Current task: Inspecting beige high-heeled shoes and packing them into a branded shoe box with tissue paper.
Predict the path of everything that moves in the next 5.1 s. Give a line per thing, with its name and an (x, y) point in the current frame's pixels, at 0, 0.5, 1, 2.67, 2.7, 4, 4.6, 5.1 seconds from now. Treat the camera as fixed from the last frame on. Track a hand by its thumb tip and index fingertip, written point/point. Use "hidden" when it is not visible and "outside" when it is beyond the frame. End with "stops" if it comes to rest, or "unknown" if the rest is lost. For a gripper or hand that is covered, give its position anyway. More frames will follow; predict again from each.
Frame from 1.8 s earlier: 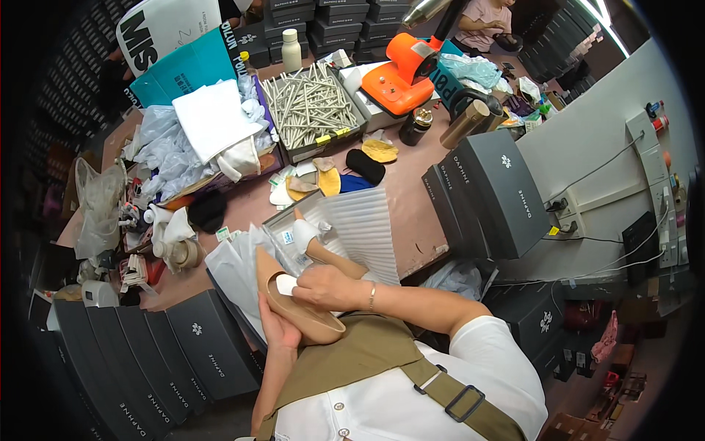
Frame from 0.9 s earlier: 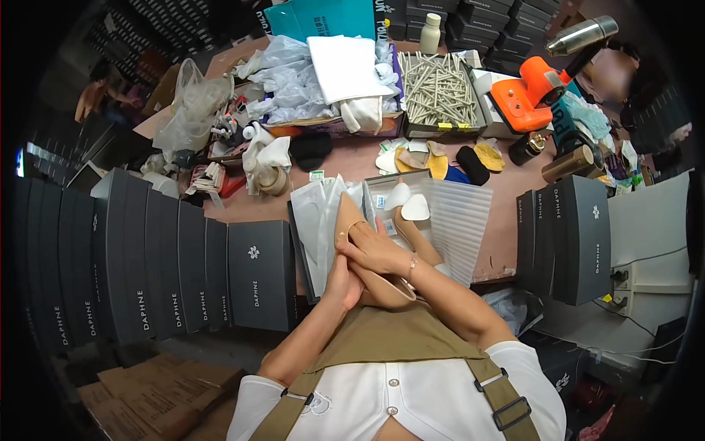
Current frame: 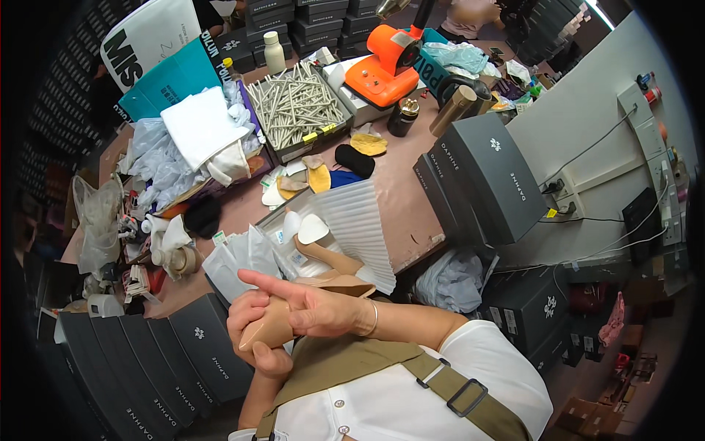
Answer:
beige high-heeled shoe: (292, 309) (298, 312) (277, 311) (296, 315) (297, 315) (296, 303) (294, 300) (306, 305)
white card toe insert: (313, 228) (313, 228) (313, 228) (313, 228) (313, 228) (283, 288) stops
white foam toe pad: (291, 224) (291, 224) (291, 224) (291, 224) (291, 224) (291, 224) (277, 248) (277, 272)
left hand: (258, 342)/(258, 306) (260, 344)/(259, 322) (229, 260)/(257, 266) (244, 261)/(264, 266) (243, 261)/(263, 268) (292, 294)/(286, 282) (288, 298)/(272, 283) (295, 300)/(279, 285)
right hand: (294, 313)/(246, 271) (282, 351)/(241, 308) (284, 291)/(251, 259) (268, 293)/(267, 278) (268, 290)/(265, 274) (291, 286)/(295, 280) (284, 255)/(273, 245) (282, 273)/(260, 257)

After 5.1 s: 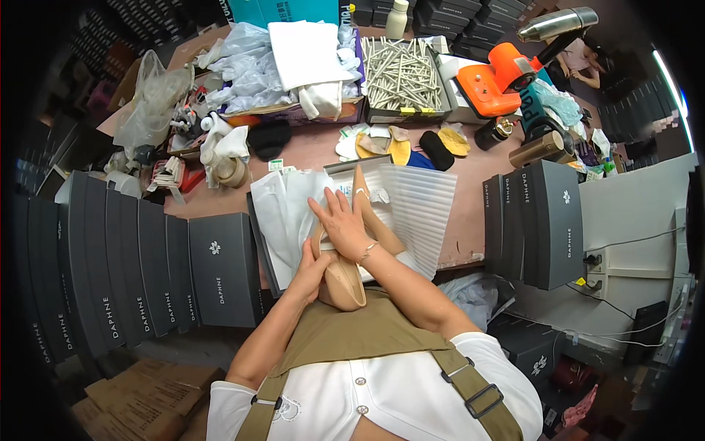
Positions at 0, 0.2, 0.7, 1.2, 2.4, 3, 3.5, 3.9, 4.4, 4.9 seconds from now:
beige high-heeled shoe: (338, 265) (326, 253) (332, 250) (330, 245) (347, 261) (343, 262) (343, 262) (344, 264) (343, 263) (336, 264)
crumpled tissue wad: (379, 196) (387, 180) (335, 229) (325, 239) (346, 239) hidden hidden hidden hidden hidden
left hand: (331, 255)/(320, 234) (320, 248)/(312, 235) (315, 234)/(319, 230) (318, 234)/(318, 228) (340, 252)/(330, 230) (337, 239)/(328, 219) (335, 237)/(326, 219) (329, 241)/(320, 220) (334, 242)/(323, 221) (330, 234)/(317, 216)
right hand: (329, 225)/(315, 200) (382, 200)/(377, 186) (338, 240)/(334, 229) (333, 244)/(332, 226) (354, 237)/(362, 182) (350, 238)/(354, 186) (347, 240)/(351, 187) (349, 241)/(353, 188) (347, 241)/(350, 188) (340, 239)/(345, 186)

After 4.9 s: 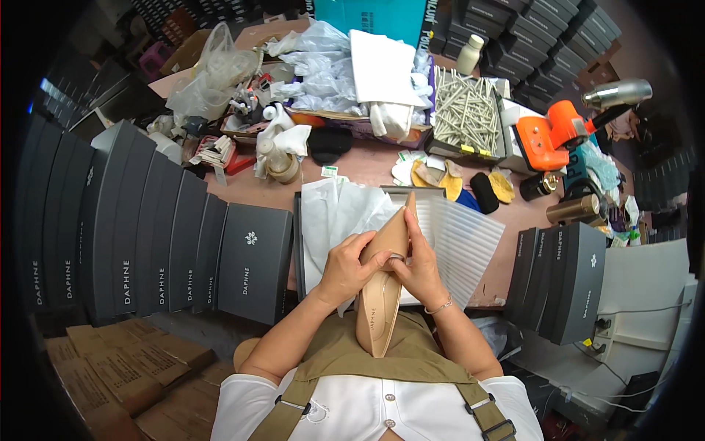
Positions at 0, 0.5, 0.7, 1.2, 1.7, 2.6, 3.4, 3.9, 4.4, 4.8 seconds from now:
beige high-heeled shoe: (381, 281) (325, 301) (323, 304) (333, 319) (331, 324) (330, 313) (332, 321) (319, 328) (324, 332) (327, 335)
white wiping cloth: (391, 119) (391, 119) (391, 119) (391, 119) (391, 121) (283, 134) (335, 145) (304, 170) (366, 296) (372, 304)
crumpled tissue wad: hidden (340, 282) (340, 283) (350, 305) (347, 309) (342, 304) (346, 307) (337, 314) (360, 317) (365, 320)
left hand: (384, 251)/(373, 231) (335, 264)/(341, 252) (334, 262)/(339, 248) (351, 289)/(354, 273) (343, 287)/(346, 276) (338, 294)/(338, 274) (346, 304)/(350, 275) (338, 307)/(345, 281) (364, 306)/(381, 283) (367, 309)/(385, 284)
right hand: (390, 258)/(408, 210) (345, 283)/(376, 238) (349, 283)/(380, 235) (390, 182)/(394, 164) (390, 113)/(396, 114) (274, 140)/(274, 134) (338, 125)/(348, 118) (290, 155)/(289, 151) (373, 305)/(369, 294) (379, 313)/(377, 304)

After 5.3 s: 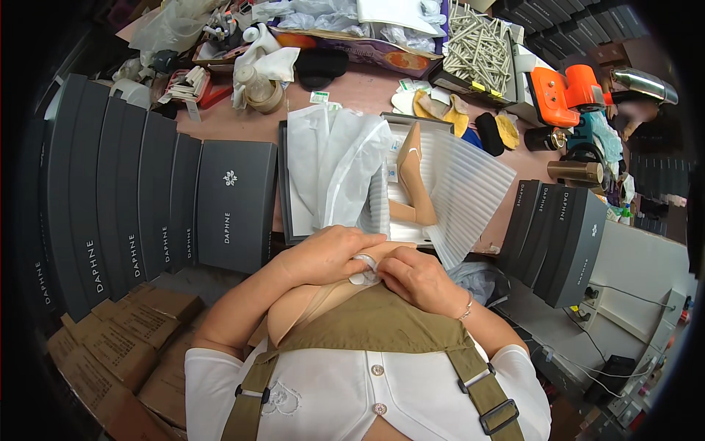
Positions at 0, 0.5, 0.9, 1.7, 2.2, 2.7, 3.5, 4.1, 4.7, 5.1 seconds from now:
beige high-heeled shoe: (322, 295) (321, 299) (326, 293) (320, 297) (324, 296) (320, 298) (316, 201) (371, 223) (360, 216) (385, 200)
white wiping cloth: (374, 265) (372, 263) (386, 265) (367, 258) (384, 268) (373, 253) (348, 254) (460, 268) (431, 263) (433, 277)
crumpled tissue wad: (362, 277) (363, 279) (358, 271) (361, 279) (364, 279) (362, 276) hidden hidden hidden (349, 172)
left hand: (363, 264)/(384, 236) (365, 267)/(385, 238) (366, 269)/(387, 233) (361, 264)/(383, 238) (367, 267)/(382, 242) (366, 269)/(383, 234) (315, 181)/(292, 145) (370, 234)/(392, 227) (346, 209)/(369, 196) (315, 201)/(317, 178)
right hand: (385, 277)/(383, 268) (380, 274)/(378, 265) (393, 274)/(389, 260) (374, 267)/(378, 259) (386, 271)/(389, 265) (384, 261)/(387, 253) (325, 259)/(326, 221) (439, 243)/(436, 239) (414, 266)/(423, 227) (405, 260)/(412, 209)

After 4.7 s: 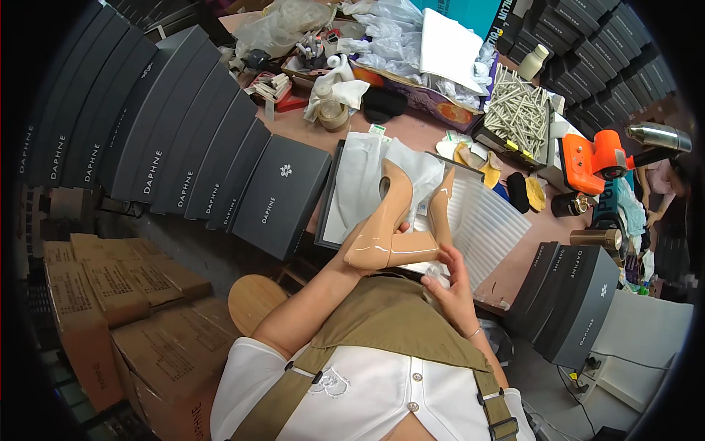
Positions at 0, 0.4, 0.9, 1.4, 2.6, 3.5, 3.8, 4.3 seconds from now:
beige high-heeled shoe: (386, 224) (410, 216) (414, 219) (407, 200) (368, 179) stops
beige high-heeled shoe: (441, 209) (441, 209) (441, 209) (441, 209) (445, 193) (423, 243) (405, 234) (402, 236)
white wiping cloth: (436, 276) (435, 293) (438, 290) (432, 276) (414, 68) stops
crumpled tissue wad: hidden (386, 194) hidden hidden (354, 183) stops
crumpled tissue wad: hidden hidden hidden hidden (443, 205) (418, 209) (423, 211) (430, 213)
white foam toe pad: hidden hidden hidden hidden hidden hidden (421, 218) (453, 184)
left hand: (375, 216)/(397, 212) (353, 196)/(358, 186) (362, 184)/(367, 180) (358, 170)/(364, 168) (420, 204)/(413, 193) (403, 204)/(424, 209) (383, 202)/(407, 208) (380, 199)/(403, 206)
right hand: (421, 279)/(437, 249) (415, 274)/(431, 232) (435, 262)/(422, 240) (422, 245)/(414, 226) (433, 226)/(440, 214) (415, 216)/(423, 215) (424, 234)/(432, 232) (409, 230)/(410, 224)

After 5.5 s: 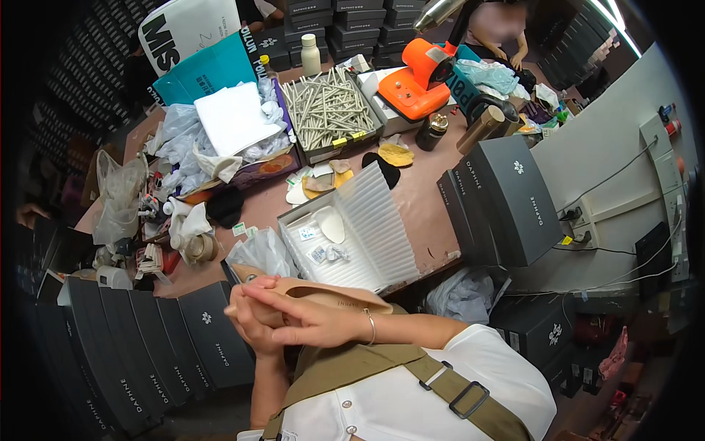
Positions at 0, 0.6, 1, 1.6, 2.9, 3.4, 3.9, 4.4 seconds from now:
beige high-heeled shoe: (308, 300) (308, 307) (293, 314) (294, 305) (307, 304) (297, 306) (316, 295) (305, 295)
white foam toe pad: (325, 216) (325, 216) (325, 216) (325, 216) (325, 216) (328, 213) (276, 257) (286, 278)
white card toe insert: (333, 229) (333, 229) (333, 229) (326, 221) (288, 292) (285, 293) (292, 288) (298, 283)
left hand: (236, 302)/(262, 288) (253, 258)/(280, 271) (237, 272)/(262, 278) (255, 294)/(287, 281) (274, 293)/(294, 282) (274, 294)/(293, 287) (285, 277)/(298, 266) (287, 283)/(287, 276)
right hand: (275, 339)/(248, 286) (287, 319)/(286, 303) (261, 322)/(259, 299) (327, 229)/(326, 227) (300, 301)/(295, 298) (332, 218)/(331, 218) (287, 271)/(272, 256) (347, 257)/(337, 241)

